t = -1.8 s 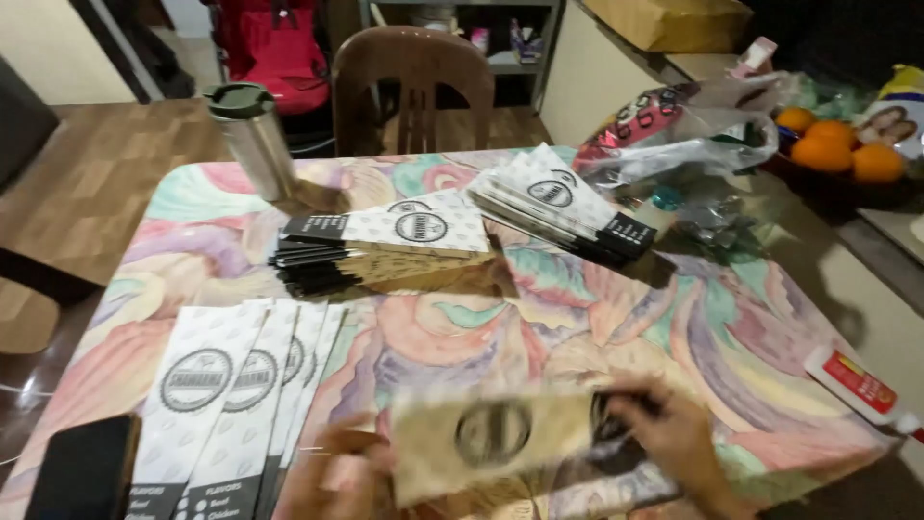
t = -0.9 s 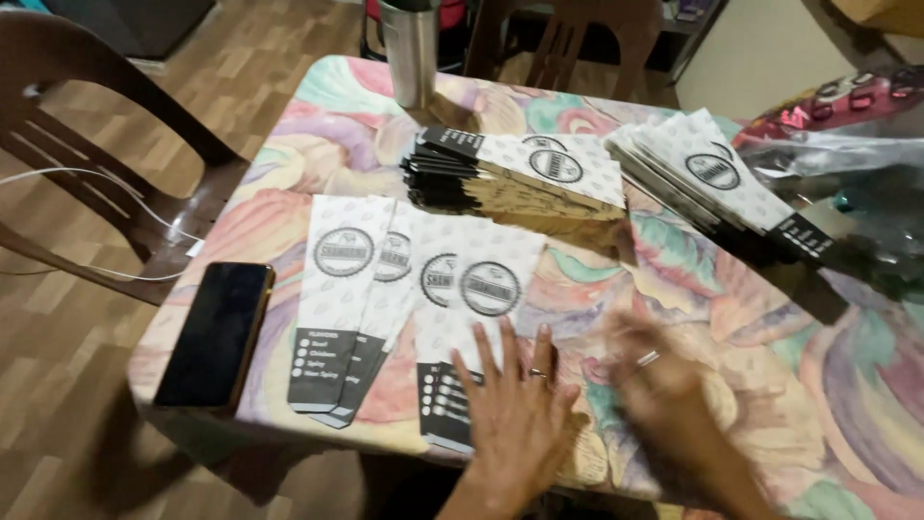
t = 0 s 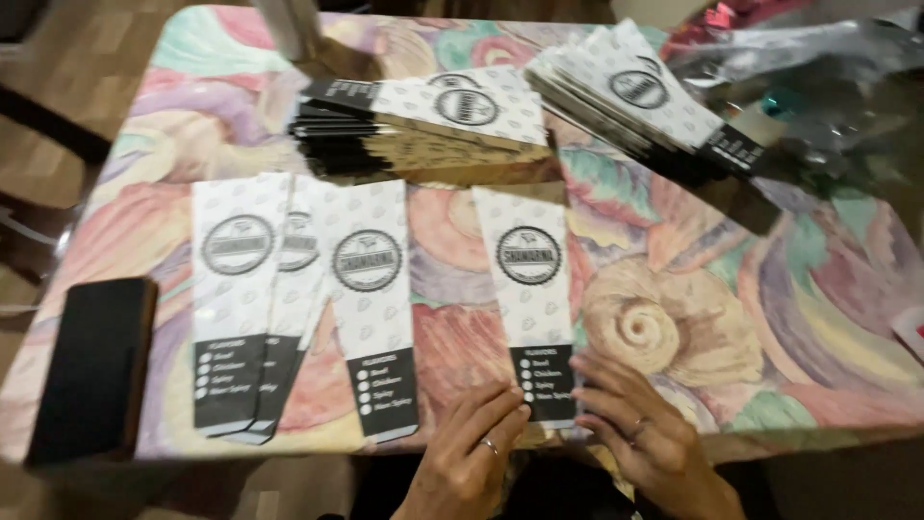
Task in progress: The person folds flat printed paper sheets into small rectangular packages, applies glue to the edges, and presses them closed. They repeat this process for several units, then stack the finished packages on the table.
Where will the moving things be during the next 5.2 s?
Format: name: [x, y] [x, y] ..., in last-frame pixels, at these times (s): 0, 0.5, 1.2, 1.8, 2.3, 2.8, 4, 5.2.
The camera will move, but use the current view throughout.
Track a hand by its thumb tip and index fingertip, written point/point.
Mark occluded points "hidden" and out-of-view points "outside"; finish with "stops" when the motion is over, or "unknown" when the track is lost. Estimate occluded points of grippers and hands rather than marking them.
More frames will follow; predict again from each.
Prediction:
printed shawarma paper sleeve: [533, 296] [552, 299] [549, 303] [581, 305] [605, 312] stops
printed shawarma paper sleeve: [371, 303] [371, 303] [371, 303] [381, 296] [523, 296] [526, 304] [529, 308] [566, 299]
printed shawarma paper sleeve: [235, 293] [235, 293] [235, 293] [235, 293] [235, 293] [235, 293] [235, 293] [472, 297]
left hand: [514, 438]/[526, 413] [555, 439]/[546, 431] [534, 418]/[543, 417] [425, 410]/[433, 378] [536, 446]/[516, 392] [533, 444]/[525, 429] [425, 420]/[435, 399] [488, 449]/[485, 421]
right hand: [575, 423]/[571, 391] [568, 442]/[572, 426] [576, 421]/[573, 418] [591, 422]/[585, 398] [586, 438]/[588, 413] [549, 449]/[550, 431] [558, 422]/[550, 404] [498, 445]/[501, 417]

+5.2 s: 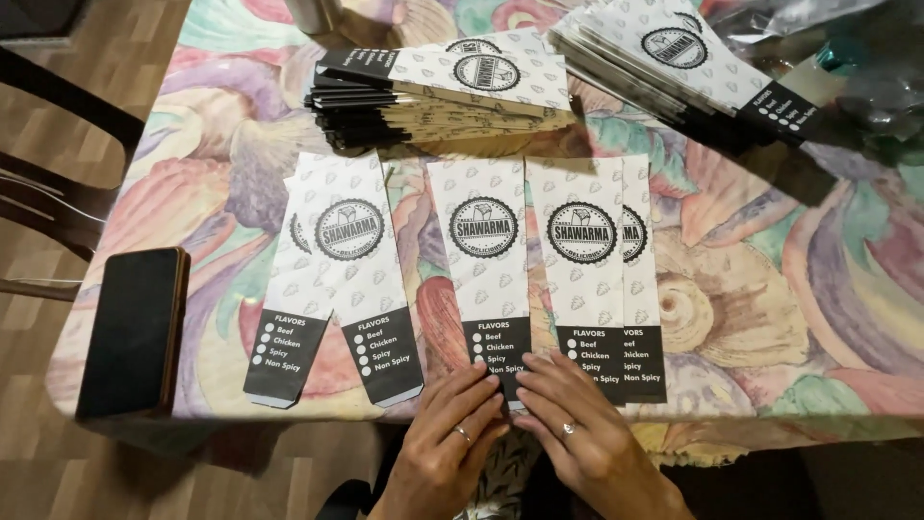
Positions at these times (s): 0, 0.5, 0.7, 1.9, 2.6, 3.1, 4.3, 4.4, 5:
printed shawarma paper sleeve: [489, 272] [497, 274] [497, 274] [526, 271] stops
printed shawarma paper sleeve: [361, 274] [361, 274] [361, 274] [433, 268] [435, 272] [436, 269] [442, 277] [446, 275] [452, 273]
printed shawarma paper sleeve: [293, 282] [293, 282] [293, 282] [293, 282] [293, 282] [293, 282] [354, 277] [364, 280] [366, 284]
left hand: [505, 426]/[502, 398] [503, 407]/[500, 398] [502, 400]/[497, 394] [457, 405]/[447, 369] [444, 412]/[440, 401] [446, 395]/[435, 392] [448, 395]/[377, 345] [466, 401]/[399, 347] [367, 418]/[365, 391]
right hand: [515, 423]/[518, 395] [521, 407]/[524, 405] [522, 402]/[529, 404] [527, 416]/[514, 380] [463, 412]/[467, 400] [460, 401]/[468, 391] [477, 405]/[451, 375] [474, 407]/[451, 374] [380, 422]/[385, 403]

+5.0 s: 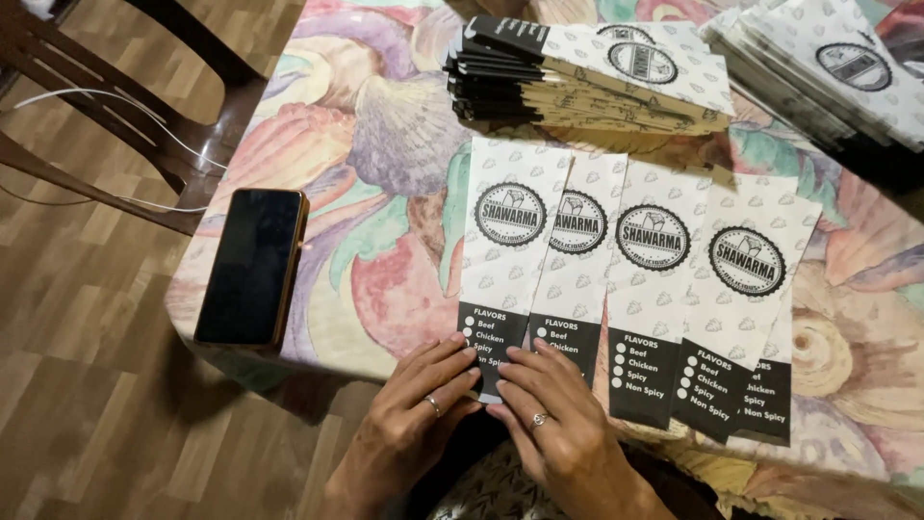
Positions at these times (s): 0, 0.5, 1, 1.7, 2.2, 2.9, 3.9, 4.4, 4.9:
printed shawarma paper sleeve: [775, 347] [775, 347] [775, 347] [775, 347] [841, 347] [832, 318] stops
printed shawarma paper sleeve: [733, 306] [733, 306] [733, 306] [733, 306] [783, 314] [741, 280] [731, 295] stops
left hand: [474, 400]/[480, 373] [473, 386]/[471, 376] [458, 377]/[470, 361] [623, 414]/[662, 371] [730, 456]/[772, 413] [776, 439]/[786, 401] [783, 475]/[809, 426] [763, 456]/[813, 425] [781, 479]/[816, 426]
right hand: [488, 407]/[497, 389] [493, 392]/[499, 386] [502, 381]/[499, 379] [751, 428]/[763, 392] [814, 445]/[820, 412] outside [897, 511]/outside [902, 511]/outside [907, 509]/outside

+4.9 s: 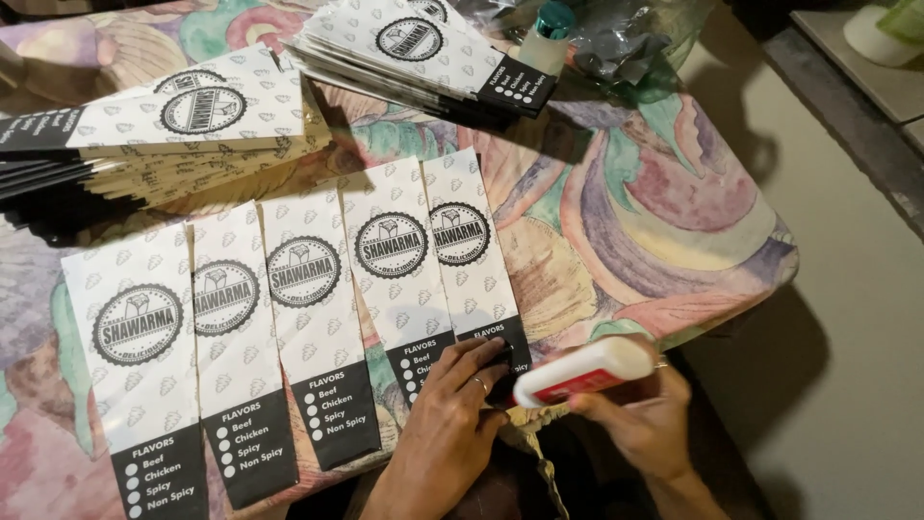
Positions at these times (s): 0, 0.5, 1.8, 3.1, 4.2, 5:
white glue bottle with red nozzle: [585, 373] [634, 361] [634, 362] [536, 391] [528, 395] [361, 452]
left hand: [509, 417]/[509, 361] [513, 396]/[508, 366] [464, 397]/[508, 360] [438, 409]/[433, 387] [368, 435]/[379, 400] [347, 476]/[340, 428]
right hand: [570, 400]/[592, 349] [620, 388]/[652, 340] [631, 382]/[646, 347] [538, 414]/[564, 369] [538, 413]/[557, 367] [385, 471]/[406, 412]

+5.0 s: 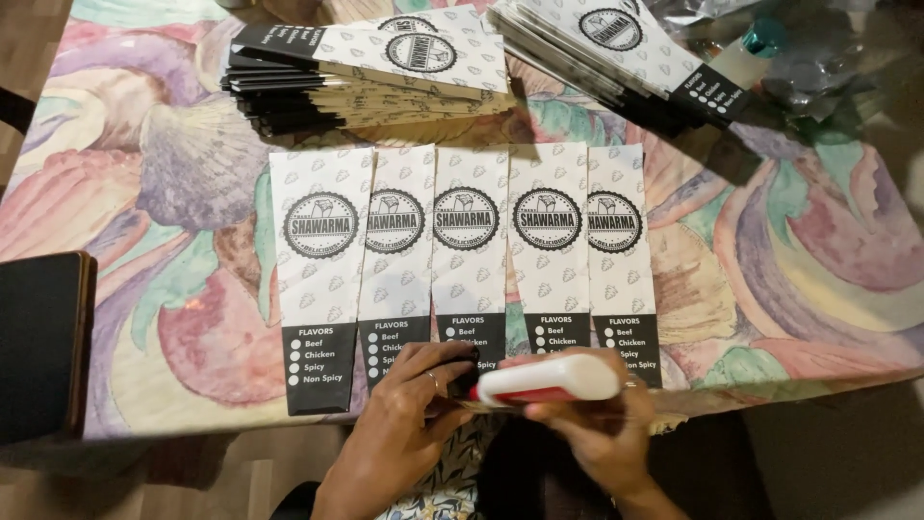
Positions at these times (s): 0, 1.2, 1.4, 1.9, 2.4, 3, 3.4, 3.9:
white glue bottle with red nozzle: [549, 380] [613, 388] [548, 381] [436, 388] [496, 389] [527, 384] [409, 384] [366, 390]
left hand: [472, 410]/[475, 365] [429, 381]/[439, 359] [389, 386]/[388, 373] [389, 413]/[391, 370] [389, 386]/[383, 372] [341, 391]/[365, 368] [306, 399]/[299, 370] [304, 421]/[300, 367]
right hand: [527, 412]/[555, 365] [602, 402]/[628, 375] [534, 406]/[566, 368] [425, 419]/[451, 365] [479, 414]/[513, 371] [510, 405]/[548, 372] [401, 416]/[432, 360] [361, 421]/[391, 364]

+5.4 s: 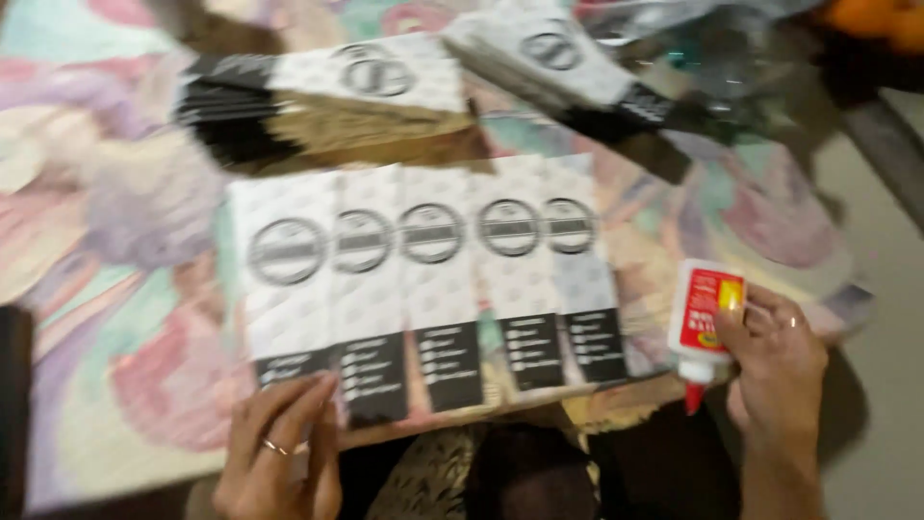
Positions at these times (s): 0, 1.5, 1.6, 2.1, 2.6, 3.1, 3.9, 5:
white glue bottle with red nozzle: [707, 318] [741, 306] stops
left hand: [326, 401]/[338, 379] [594, 374]/[592, 374] [590, 375]/[590, 373] [594, 365]/[588, 356] [590, 370]/[591, 356] [596, 475]/[593, 465] [499, 498]/[543, 461] [611, 358]/[600, 356]
right hand: [720, 313]/[742, 290] [637, 362]/[645, 367] [634, 360]/[649, 365] [637, 353]/[638, 345] [627, 355]/[636, 339] [657, 432]/[672, 418] [581, 497]/[567, 478] [631, 355]/[631, 343]

